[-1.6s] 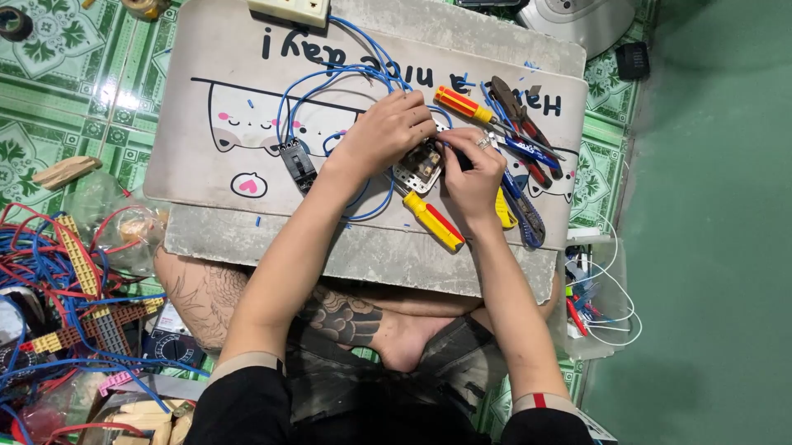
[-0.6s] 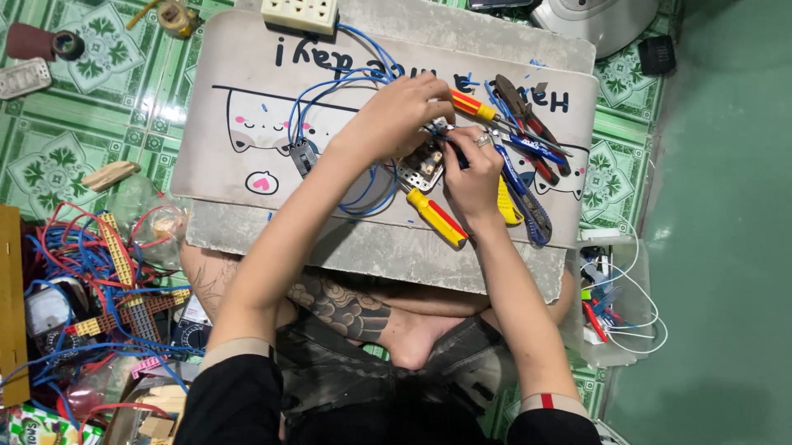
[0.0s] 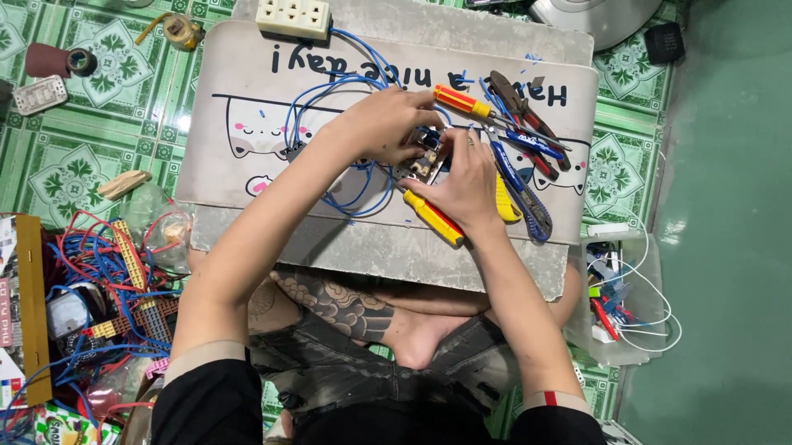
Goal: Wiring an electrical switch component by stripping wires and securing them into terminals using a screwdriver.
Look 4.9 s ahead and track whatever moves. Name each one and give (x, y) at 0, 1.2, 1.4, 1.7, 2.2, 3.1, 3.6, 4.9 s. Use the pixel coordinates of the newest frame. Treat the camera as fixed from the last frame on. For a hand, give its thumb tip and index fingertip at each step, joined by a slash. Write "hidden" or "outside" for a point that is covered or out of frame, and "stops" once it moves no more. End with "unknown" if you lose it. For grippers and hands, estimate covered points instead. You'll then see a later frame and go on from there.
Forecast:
white electrical switch plate: (424, 158) (429, 142) (431, 142) (429, 139) (427, 141) (429, 141) (427, 141) (422, 136)
blue electrical wire: (431, 131) (421, 100) (424, 102) (424, 100) (422, 100) (424, 101) (420, 100) (427, 101)
left hand: (420, 153)/(440, 125) (407, 125)/(416, 128) (406, 127)/(417, 126) (426, 130)/(426, 122) (423, 138)/(426, 132) (426, 134)/(425, 129) (411, 128)/(400, 117) (412, 121)/(413, 132)
right hand: (408, 180)/(443, 142) (449, 161)/(437, 117) (445, 159)/(438, 118) (449, 156)/(437, 116) (448, 155)/(435, 114) (449, 158)/(442, 109) (449, 158)/(441, 109) (428, 132)/(423, 130)

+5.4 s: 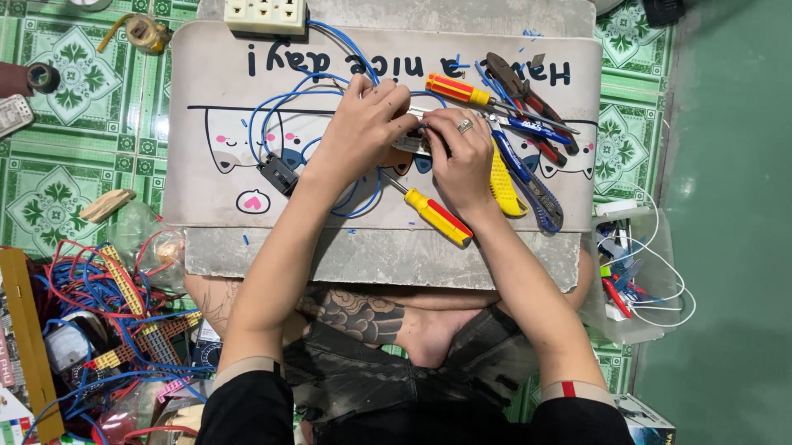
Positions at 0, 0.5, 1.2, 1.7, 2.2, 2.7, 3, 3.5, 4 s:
white electrical switch plate: (413, 135) (416, 136) (429, 138) (437, 132) (436, 134) (423, 126) (417, 104) (406, 78) (405, 61)
blue electrical wire: (422, 95) (426, 96) (420, 95) (417, 92) (412, 93) (400, 96) (382, 103) (374, 91) (372, 87)
left hand: (400, 106)/(402, 121) (408, 120)/(407, 113) (405, 134)/(402, 128) (408, 140)/(404, 138) (406, 150)/(405, 149) (406, 135)/(397, 144) (402, 110)/(394, 119) (397, 101)/(390, 102) (393, 91)/(389, 94)
right hand: (429, 126)/(423, 118) (425, 126)/(422, 120) (438, 129)/(431, 119) (540, 112)/(534, 109) (470, 200)/(466, 199) (458, 71)/(468, 73) (468, 60)/(461, 58) (405, 102)/(400, 99) (400, 96)/(393, 89)

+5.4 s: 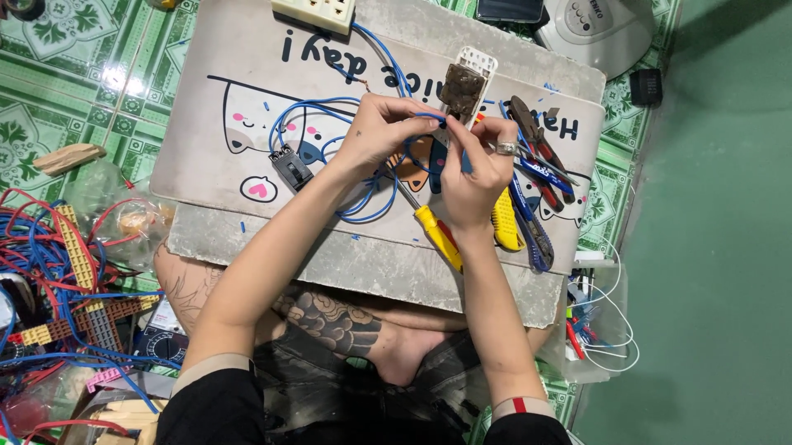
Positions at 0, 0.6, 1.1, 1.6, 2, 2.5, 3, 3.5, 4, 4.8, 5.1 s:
white electrical switch plate: (464, 90) (439, 97) (435, 104) (438, 107) (439, 107) (438, 107) (438, 107) (439, 108) (442, 109) (442, 107) (439, 95)
blue electrical wire: (428, 116) (421, 138) (416, 147) (418, 150) (419, 151) (420, 151) (421, 151) (421, 151) (427, 153) (426, 142) (418, 121)
left hand: (441, 125)/(442, 118) (433, 148)/(447, 92) (433, 150)/(444, 100) (438, 152)/(447, 104) (437, 153)/(449, 101) (436, 155)/(449, 99) (436, 154)/(448, 94) (436, 154)/(447, 97) (439, 153)/(451, 103) (437, 148)/(450, 100) (428, 134)/(434, 84)
right hand: (458, 125)/(450, 115) (453, 134)/(446, 125) (447, 143)/(443, 136) (450, 144)/(447, 142) (451, 145)/(445, 144) (450, 144)/(448, 144) (443, 144)/(447, 145) (445, 144)/(449, 145) (446, 142)/(450, 151) (459, 139)/(454, 150) (481, 139)/(468, 145)

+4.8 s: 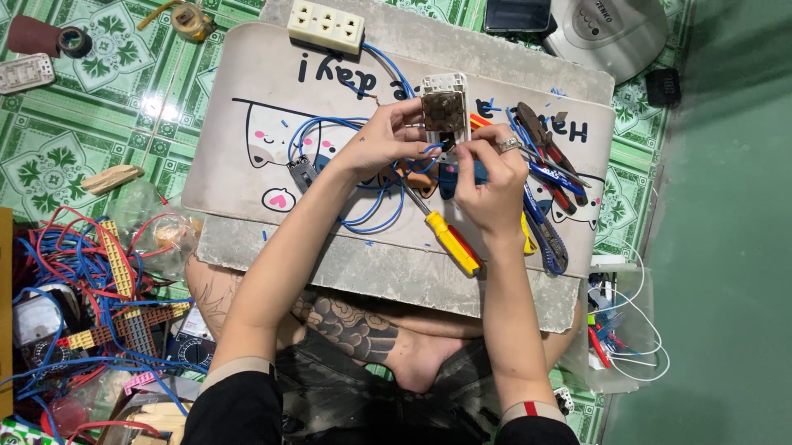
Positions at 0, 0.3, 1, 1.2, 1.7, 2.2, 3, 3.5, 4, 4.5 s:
white electrical switch plate: (445, 114) (444, 104) (398, 55) (405, 57) (423, 66) (425, 70) (430, 79) (449, 110) (459, 120) (457, 118)
blue electrical wire: (432, 147) (425, 129) (386, 76) (390, 82) (406, 92) (410, 95) (410, 107) (426, 138) (437, 148) (434, 159)
left hand: (442, 153)/(453, 106) (435, 141)/(439, 94) (398, 84)/(392, 55) (402, 89)/(399, 57) (416, 102)/(397, 47) (419, 101)/(394, 49) (419, 112)/(404, 50) (441, 146)/(435, 68) (449, 160)/(453, 81) (446, 154)/(443, 83)
right hand: (463, 143)/(459, 154) (484, 142)/(472, 148) (443, 192)/(434, 191) (483, 172)/(475, 164) (534, 172)/(527, 162) (423, 150)/(425, 148) (426, 160)/(426, 160) (468, 164)/(467, 163) (465, 152)/(463, 139) (465, 158)/(462, 149)

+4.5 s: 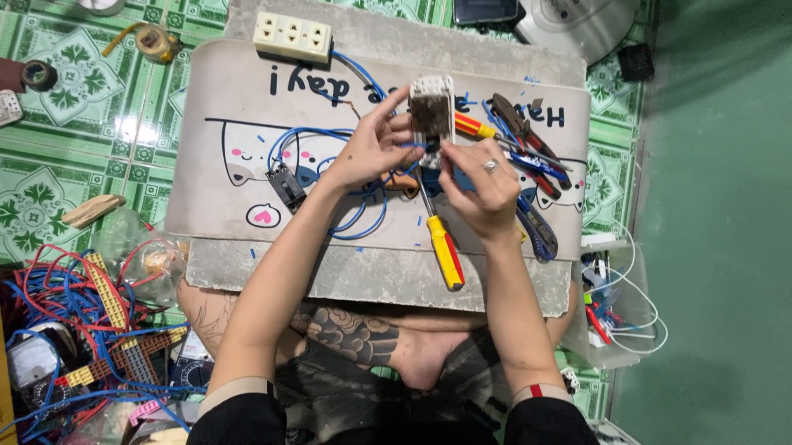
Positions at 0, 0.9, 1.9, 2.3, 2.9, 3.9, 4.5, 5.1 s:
white electrical switch plate: (432, 117) (385, 66) (412, 95) (427, 112) (434, 124) (412, 91) stops
long yellow and red screwdriver: (478, 129) (478, 129) (478, 129) (478, 129) (478, 129) (478, 129) (478, 129) (463, 119)
blue electrical wire: (413, 161) (370, 95) (394, 123) (408, 145) (414, 152) (397, 115) (387, 112) (385, 115)
left hand: (424, 154)/(414, 83) (380, 99)/(356, 50) (403, 127)/(389, 67) (421, 149)/(414, 78) (425, 157)/(423, 83) (412, 116)/(412, 69) (402, 114)/(408, 70) (404, 114)/(410, 72)
right hand: (443, 157)/(439, 149) (390, 165)/(391, 160) (426, 154)/(431, 153) (432, 146)/(435, 142) (430, 157)/(430, 150) (415, 123)/(404, 104) (525, 108)/(521, 103) (474, 135)/(480, 117)

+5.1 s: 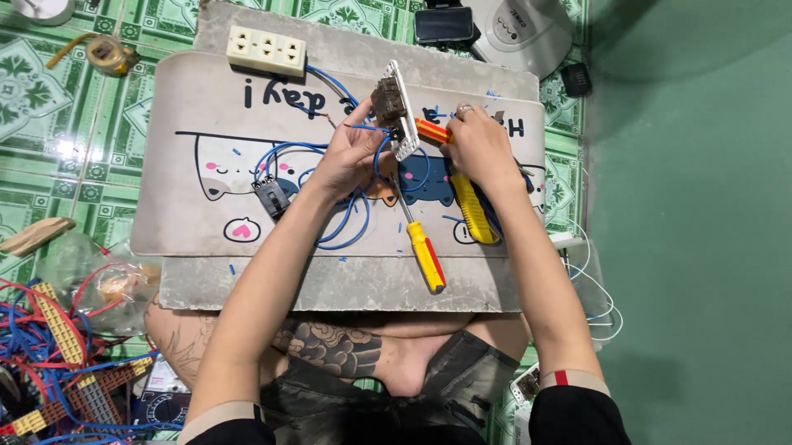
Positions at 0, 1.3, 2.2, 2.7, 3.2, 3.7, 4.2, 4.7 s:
white electrical switch plate: (395, 109) (396, 113) (397, 114) (398, 116) (407, 127) stops
long yellow and red screwdriver: (437, 132) (548, 68) (541, 75) (539, 76) (500, 104) (502, 73) stops
blue electrical wire: (368, 129) (371, 132) (372, 134) (374, 134) (385, 145) (386, 145) (382, 142) (381, 140)
left hand: (387, 128)/(389, 89) (386, 139)/(389, 92) (386, 140)/(389, 94) (388, 142)/(392, 94) (399, 150)/(393, 101) stops
right hand: (446, 147)/(451, 130) (543, 76)/(538, 51) (536, 86)/(531, 58) (535, 88)/(528, 58) (451, 122)/(452, 95) (453, 102)/(442, 108) (440, 112)/(441, 109) (444, 109)/(443, 106)

